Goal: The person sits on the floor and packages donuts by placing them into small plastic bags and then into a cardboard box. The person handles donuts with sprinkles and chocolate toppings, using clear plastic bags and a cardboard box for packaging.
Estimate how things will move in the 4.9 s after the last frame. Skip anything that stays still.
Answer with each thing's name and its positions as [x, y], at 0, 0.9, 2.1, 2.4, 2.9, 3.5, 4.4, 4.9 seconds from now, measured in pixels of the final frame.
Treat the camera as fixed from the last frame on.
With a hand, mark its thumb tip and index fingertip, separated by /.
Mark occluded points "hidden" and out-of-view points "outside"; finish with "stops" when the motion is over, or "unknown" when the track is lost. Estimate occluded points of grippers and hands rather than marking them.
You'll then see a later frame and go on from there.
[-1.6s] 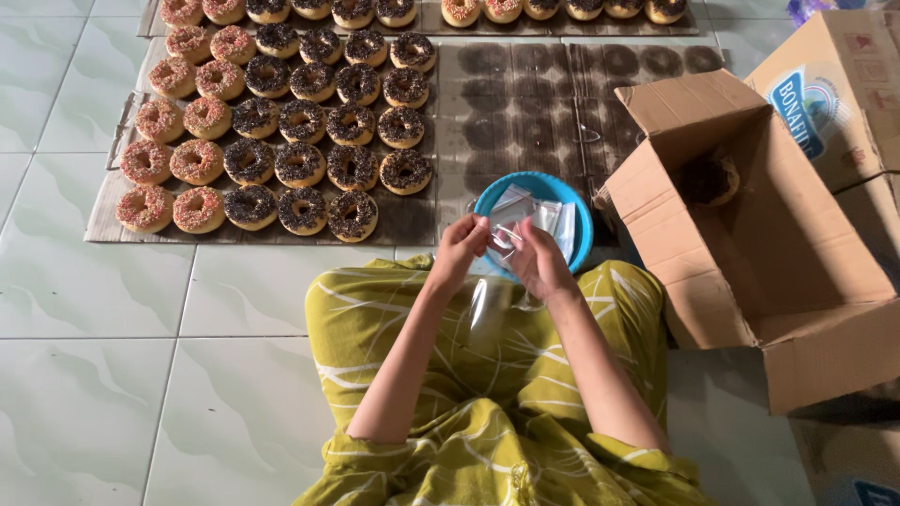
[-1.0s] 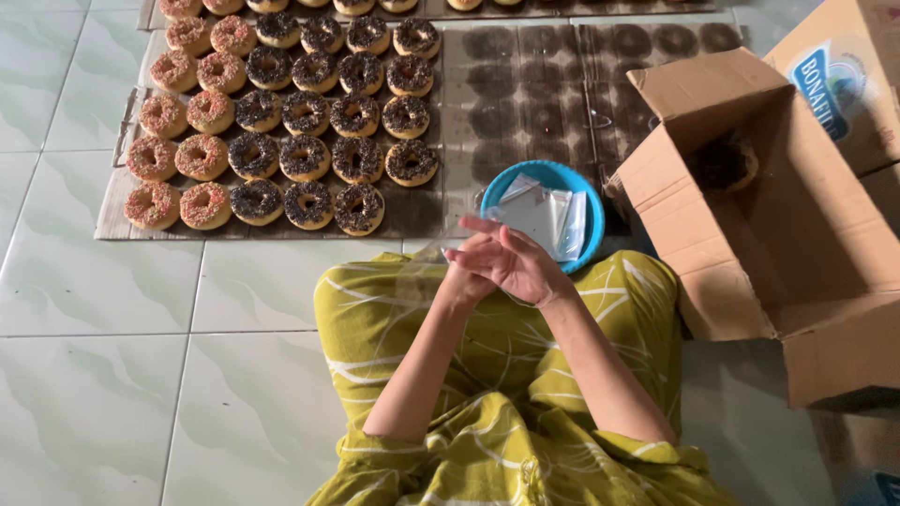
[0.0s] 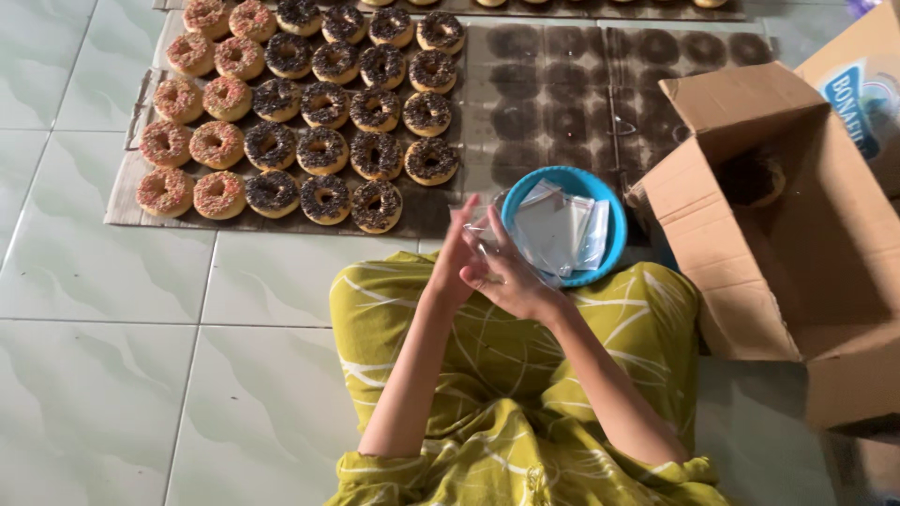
chocolate sprinkle donut: [430, 160] [430, 160] [492, 198] [498, 237] [512, 232] [498, 228] [512, 213] [477, 203]
clear plastic bag: [482, 236] [395, 235] [398, 230] [422, 211] [444, 224] [490, 229] [508, 219] [473, 207]
left hand: [452, 216]/[475, 199] [352, 201]/[383, 197] [355, 203]/[386, 202] [365, 210]/[398, 219] [403, 204]/[406, 208] [461, 213]/[461, 194] [508, 229]/[516, 215] [488, 219]/[486, 199]
right hand: [465, 277]/[465, 228] [437, 190]/[472, 153] [499, 213]/[532, 181] [513, 252]/[542, 207] [514, 244]/[555, 206] [496, 255]/[549, 205] [512, 252]/[573, 207] [554, 228]/[535, 232]

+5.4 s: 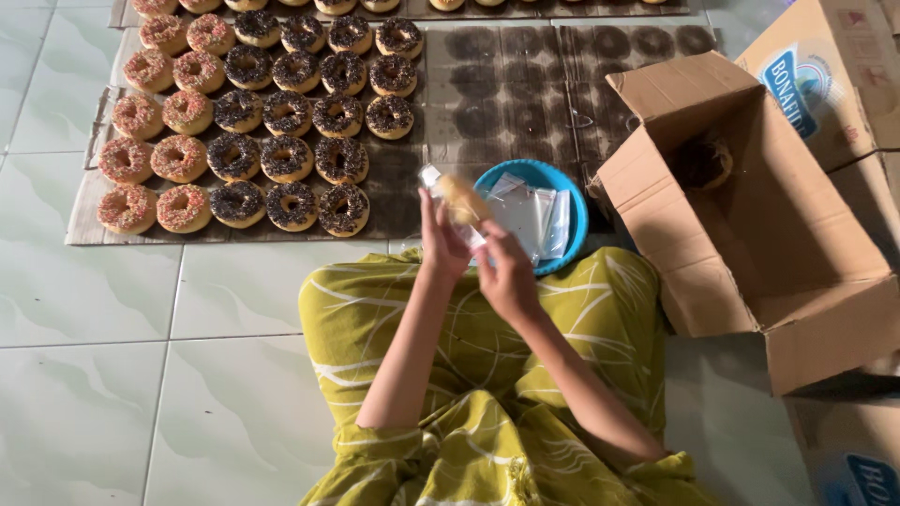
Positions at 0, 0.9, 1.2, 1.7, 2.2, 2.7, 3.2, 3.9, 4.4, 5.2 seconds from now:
chocolate sprinkle donut: [463, 201] [444, 198] [420, 191] [454, 210] [504, 236] [494, 229] [504, 224] [506, 222] [581, 180] hidden
clear plastic bag: [460, 205] [441, 202] [419, 194] [454, 210] [504, 232] [495, 227] [504, 221] [509, 221] [581, 173] hidden
left hand: [421, 196]/[455, 194] [404, 182]/[437, 179] [371, 184]/[422, 169] [419, 198]/[462, 205] [472, 201]/[481, 206] [458, 181]/[457, 187] [460, 190]/[459, 195] [457, 184]/[485, 180] [492, 189]/[488, 184] [520, 222]/[520, 194]
right hand: [476, 245]/[482, 240] [459, 324]/[468, 325] [496, 260]/[490, 247] [477, 221]/[482, 217] [534, 203]/[526, 207] [539, 210]/[532, 198] [544, 200]/[541, 198] [582, 170]/[578, 176] [585, 188]/[596, 175] [683, 144]/[692, 126]

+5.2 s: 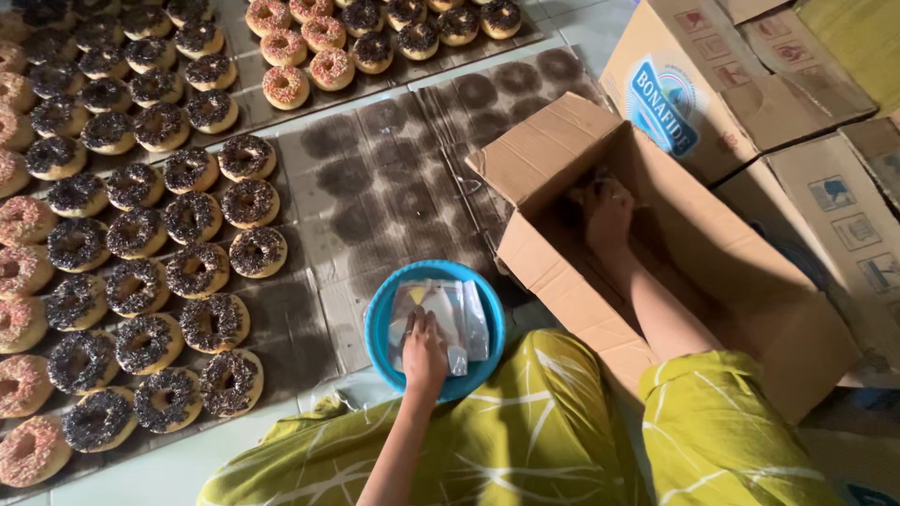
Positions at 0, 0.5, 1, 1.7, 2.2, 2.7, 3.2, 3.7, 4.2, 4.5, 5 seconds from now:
clear plastic bag: hidden [435, 329] [429, 363] [421, 457] [425, 491] [326, 462] [337, 487] [359, 457] [371, 453] [351, 451] [264, 450]
left hand: [442, 342]/[432, 312] [430, 339]/[435, 337] [432, 392]/[428, 388] [360, 399]/[313, 374] [386, 391]/[386, 408] [424, 418]/[411, 379] [401, 419]/[394, 374] [357, 428]/[373, 385] [344, 429]/[362, 396] [345, 428]/[361, 400] [209, 437]/[241, 407]
right hand: [589, 200]/[591, 178] [570, 197]/[604, 155] [439, 371]/[455, 343] [428, 399]/[420, 393] [409, 423]/[408, 431] [369, 488]/[318, 496] outside outside/[350, 430] outside/[353, 437] outside/[343, 459] [356, 409]/[356, 393]

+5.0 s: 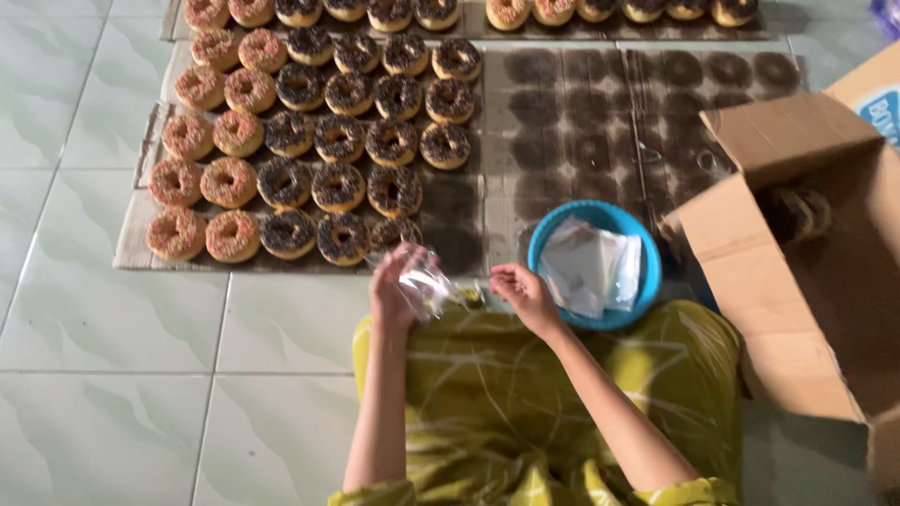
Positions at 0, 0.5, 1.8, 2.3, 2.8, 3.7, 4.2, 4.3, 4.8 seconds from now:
chocolate sprinkle donut: [444, 145] [435, 135] [451, 209] [450, 216] [523, 240] [589, 323] [568, 311] [572, 309] [536, 297]
clear plastic bag: [422, 284] [432, 282] [434, 277] [436, 279] [424, 266] [541, 278] [543, 290] [546, 289] [515, 281]
left hand: [389, 255]/[410, 245] [406, 245]/[434, 242] [411, 239]/[436, 241] [414, 239]/[438, 243] [382, 241]/[412, 231] [476, 266]/[484, 237] [533, 283]/[532, 256] [540, 285]/[544, 264] [523, 283]/[516, 258]
right hand: [496, 283]/[494, 273] [440, 174]/[468, 126] [456, 257]/[490, 208] [444, 254]/[481, 203] [519, 253]/[558, 214] [558, 316]/[617, 265] [544, 329]/[609, 279] [543, 322]/[613, 276] [588, 293]/[563, 293]

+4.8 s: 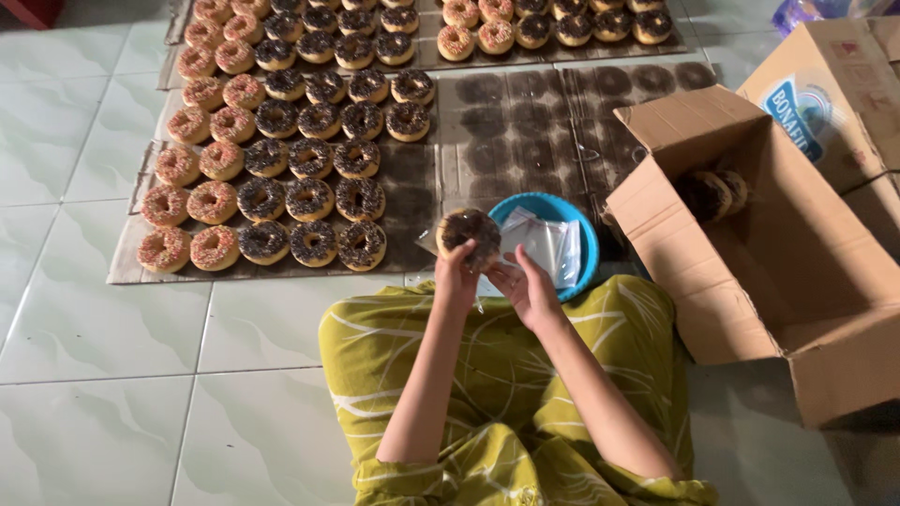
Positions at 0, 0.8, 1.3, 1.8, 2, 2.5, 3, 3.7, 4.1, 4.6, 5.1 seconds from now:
chocolate sprinkle donut: [467, 238] [466, 236] [445, 237] [461, 244] [478, 253] [512, 266] [502, 254] [507, 234] [523, 243] [518, 221] [719, 150]
clear plastic bag: [463, 242] [466, 241] [444, 241] [461, 244] [478, 255] [512, 263] [505, 254] [508, 237] [524, 239] [519, 216] [716, 148]
left hand: [469, 242]/[464, 223] [424, 226]/[459, 224] [405, 230]/[448, 218] [424, 234]/[469, 224] [455, 242]/[480, 244] [487, 234]/[490, 236] [471, 214]/[470, 220] [467, 216]/[464, 222] [484, 215]/[506, 209] [468, 206]/[489, 201] [514, 234]/[507, 218]
right hand: [527, 249]/[508, 253] [468, 290]/[469, 281] [497, 369]/[504, 368] [488, 265]/[494, 249] [498, 248]/[500, 243] [538, 234]/[531, 236] [539, 235]/[535, 230] [547, 222]/[552, 224] [548, 202]/[552, 207] [542, 233]/[535, 228] [697, 164]/[724, 164]

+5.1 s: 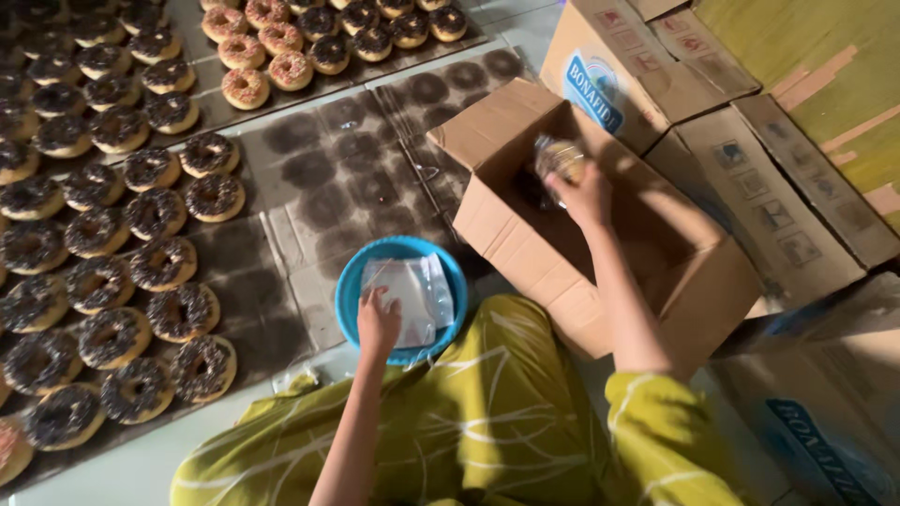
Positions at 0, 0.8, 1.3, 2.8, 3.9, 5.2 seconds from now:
chocolate sprinkle donut: [562, 164] [553, 203] [545, 232] [545, 232] [545, 232] hidden
clear plastic bag: [560, 163] [551, 202] [545, 232] [545, 232] [545, 232] hidden
clear plastic bag: hidden [395, 302] [395, 341] [370, 432] [339, 385] [280, 306]
left hand: [400, 301]/[388, 286] [392, 309]/[395, 310] [369, 363]/[360, 352] [368, 346]/[385, 338] [302, 363]/[331, 320] [227, 296]/[256, 276]
right hand: [549, 179]/[573, 170] [498, 186]/[510, 171] [409, 316]/[406, 311] [370, 424]/[342, 435] [316, 452]/[299, 381] [237, 231]/[245, 172]

